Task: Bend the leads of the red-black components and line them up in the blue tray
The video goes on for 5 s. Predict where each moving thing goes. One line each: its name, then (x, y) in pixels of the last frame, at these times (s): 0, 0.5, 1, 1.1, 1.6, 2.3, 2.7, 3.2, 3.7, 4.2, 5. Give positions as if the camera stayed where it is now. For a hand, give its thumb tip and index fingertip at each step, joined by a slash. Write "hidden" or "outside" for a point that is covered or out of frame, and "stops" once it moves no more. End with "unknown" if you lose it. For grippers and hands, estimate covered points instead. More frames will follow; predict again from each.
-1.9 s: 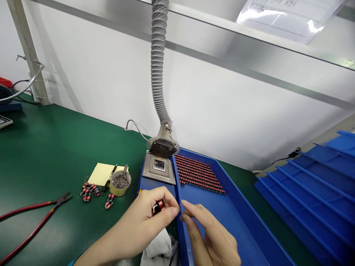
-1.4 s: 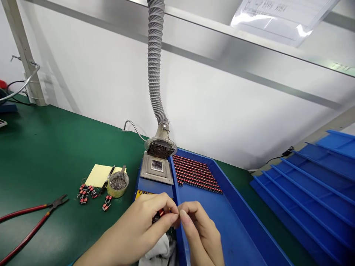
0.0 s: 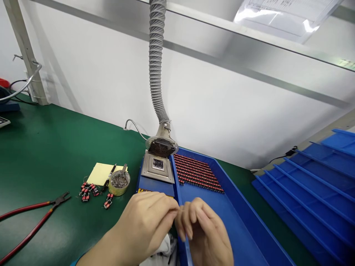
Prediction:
red-black component with wire leads: (159, 213) (161, 218) (162, 222) (159, 215) (160, 215) (163, 221) (161, 216) (161, 215) (160, 215) (163, 202) (156, 204)
left hand: (172, 207)/(177, 218) (175, 210)/(181, 224) (175, 210)/(180, 222) (175, 209)/(179, 219) (177, 210)/(180, 221) (178, 211)/(183, 222) (177, 210)/(181, 221) (177, 210)/(180, 222) (177, 211)/(180, 222) (175, 205)/(179, 192) (156, 173)/(154, 180)
right hand: (192, 206)/(185, 224) (193, 209)/(186, 227) (194, 212)/(187, 221) (185, 216)/(183, 214) (186, 215)/(184, 215) (184, 213)/(180, 217) (183, 216)/(182, 216) (181, 216)/(184, 213) (184, 216)/(183, 214) (197, 205)/(195, 215) (162, 205)/(162, 200)

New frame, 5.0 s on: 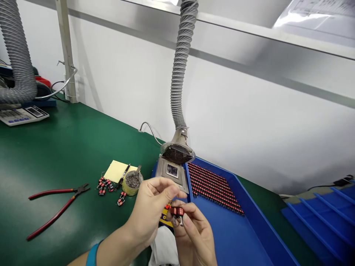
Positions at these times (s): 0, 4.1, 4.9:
red-black component with wire leads: (177, 212) (202, 197) (201, 195)
right hand: (184, 215)/(182, 210) (202, 192)/(201, 192) (209, 188)/(209, 189)

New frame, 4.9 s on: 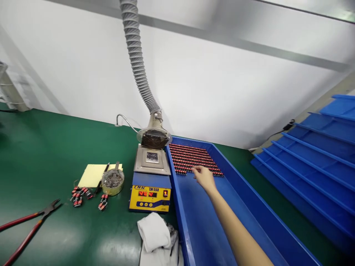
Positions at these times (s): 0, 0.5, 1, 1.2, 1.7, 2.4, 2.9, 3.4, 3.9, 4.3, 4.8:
red-black component with wire leads: (103, 205) (122, 200) (144, 194) (159, 186) (144, 193) (156, 206) (153, 207) (153, 209) (153, 211) (148, 205) (141, 205)
right hand: (190, 164)/(190, 164) outside/(193, 259) (133, 198)/(129, 194) (152, 199)/(151, 190) (130, 205)/(134, 195) (144, 215)/(138, 212) (145, 216)/(140, 212) (143, 207)/(140, 217) (142, 211)/(144, 225) (147, 206)/(145, 223) (144, 208)/(145, 216)

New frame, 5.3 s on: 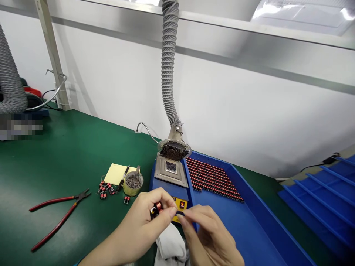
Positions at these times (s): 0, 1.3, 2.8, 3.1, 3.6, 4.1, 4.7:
red-black component with wire leads: (156, 209) hidden hidden (160, 216) (160, 218) (161, 222) (165, 201)
left hand: (174, 205)/(174, 217) (173, 212)/(178, 224) (173, 212)/(179, 224) (175, 211)/(177, 223) (174, 212)/(179, 222) (178, 215)/(181, 228) (178, 209)/(180, 189)
right hand: (181, 214)/(181, 213) (194, 207)/(189, 233) (195, 209)/(186, 231) (182, 213)/(179, 212) (181, 217)/(181, 211) (188, 219)/(184, 217) (194, 206)/(191, 218)

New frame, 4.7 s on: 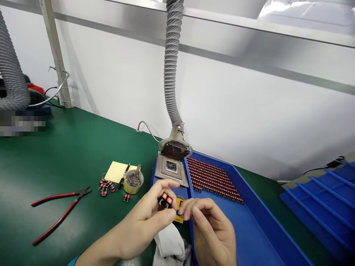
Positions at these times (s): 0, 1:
red-black component with wire leads: (165, 200) (161, 206)
left hand: (178, 208)/(181, 189) (163, 193)/(163, 181)
right hand: (195, 206)/(192, 217) (165, 203)/(165, 200)

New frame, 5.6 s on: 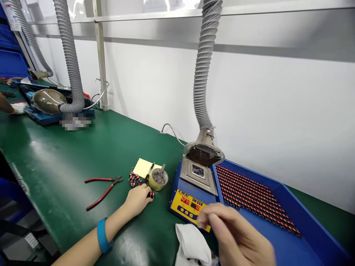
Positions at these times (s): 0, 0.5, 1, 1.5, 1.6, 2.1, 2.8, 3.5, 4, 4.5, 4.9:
red-black component with wire leads: (151, 195) (201, 194) (196, 193) (192, 192) (196, 191) (201, 211) (197, 206) (195, 201) (186, 199) (182, 200) hidden
left hand: (153, 200)/(152, 196) (204, 198)/(208, 192) (183, 166)/(181, 166) (179, 164)/(176, 161) (195, 184)/(191, 164) (214, 232)/(214, 191) (208, 225)/(210, 189) (210, 213)/(212, 193) (205, 201)/(205, 211) (202, 199)/(202, 211) (200, 201)/(206, 212)
right hand: (201, 205)/(195, 213) (203, 195)/(201, 190) (200, 194)/(198, 191) (197, 195)/(195, 190) (200, 194)/(198, 188) (213, 202)/(204, 208) (207, 200)/(202, 209) (212, 201)/(206, 210) (205, 203)/(206, 206) (208, 211)/(210, 207) (224, 207)/(214, 221)

